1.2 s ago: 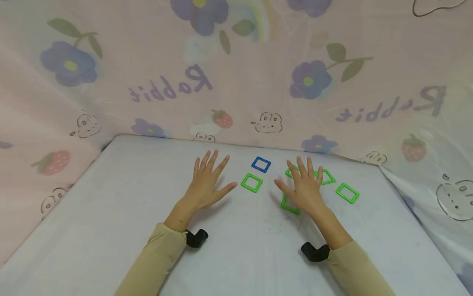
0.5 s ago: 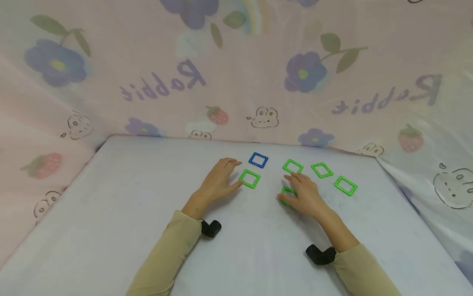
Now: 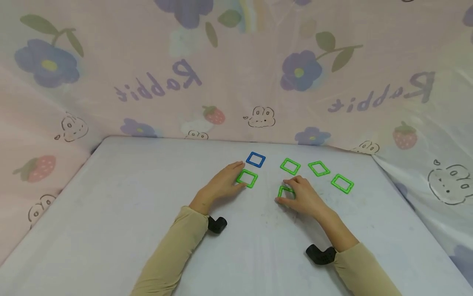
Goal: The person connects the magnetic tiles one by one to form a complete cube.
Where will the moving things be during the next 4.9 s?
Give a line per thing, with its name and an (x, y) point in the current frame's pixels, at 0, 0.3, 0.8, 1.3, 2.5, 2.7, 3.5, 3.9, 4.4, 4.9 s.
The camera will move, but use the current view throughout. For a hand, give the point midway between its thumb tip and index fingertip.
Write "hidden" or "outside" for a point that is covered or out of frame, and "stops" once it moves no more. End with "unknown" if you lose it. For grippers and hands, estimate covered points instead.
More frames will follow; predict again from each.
green square magnetic tile: (287, 195) (287, 195) (286, 194) (283, 190) (275, 175) (273, 173) (263, 173) (262, 176) (259, 177) (258, 177)
right hand: (284, 192) (284, 194) (283, 195) (279, 189) (274, 168) (273, 168) (268, 170) (266, 172) (262, 173) (262, 173)

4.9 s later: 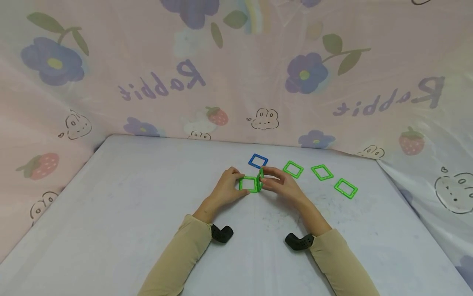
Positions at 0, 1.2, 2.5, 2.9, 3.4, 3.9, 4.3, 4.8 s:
green square magnetic tile: (260, 179) (258, 178) (254, 175) stops
left hand: (249, 184) (244, 192) (246, 197) (247, 197) (247, 182) (251, 180) stops
right hand: (264, 175) (265, 174) (264, 170) (262, 169) (261, 169) (261, 169) (265, 164) (265, 157)

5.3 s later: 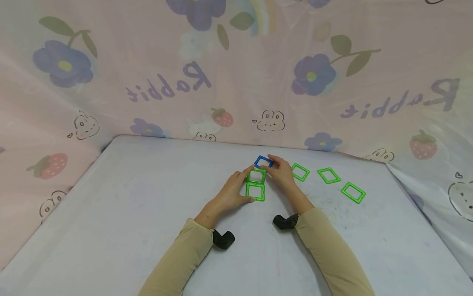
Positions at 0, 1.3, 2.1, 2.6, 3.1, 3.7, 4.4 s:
blue and brown square magnetic tile: (264, 163) (266, 162) (271, 161) (270, 164) (270, 171) (271, 179) (267, 185)
right hand: (268, 161) (271, 164) (276, 162) (275, 164) (274, 170) (274, 177) (270, 186)

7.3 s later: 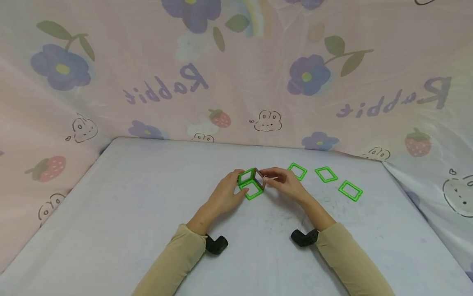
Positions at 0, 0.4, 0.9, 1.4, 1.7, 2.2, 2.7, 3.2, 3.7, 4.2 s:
right hand: (265, 177) (266, 176) (266, 174) (265, 171) (264, 172) (265, 172) (274, 169) (283, 168) (290, 167) (293, 168)

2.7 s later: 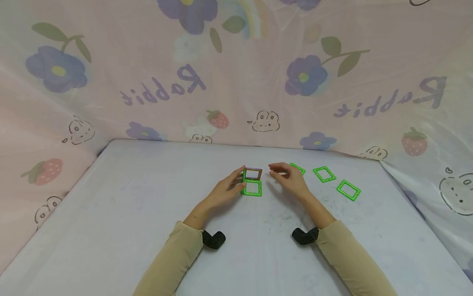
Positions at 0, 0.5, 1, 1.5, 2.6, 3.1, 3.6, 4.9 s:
green square magnetic tile: (296, 171) (296, 171) (296, 171) (294, 172) (285, 177) (279, 177) (271, 177) (262, 181)
right hand: (272, 169) (281, 168) (288, 167) (291, 168) (284, 172) (277, 172) (273, 171) (265, 177)

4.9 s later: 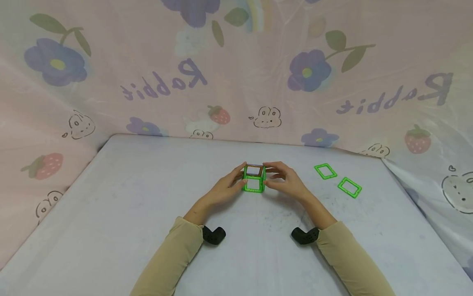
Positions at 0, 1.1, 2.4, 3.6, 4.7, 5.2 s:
green square magnetic tile: (264, 178) (263, 178) (263, 177) (260, 174) (257, 171) (256, 170)

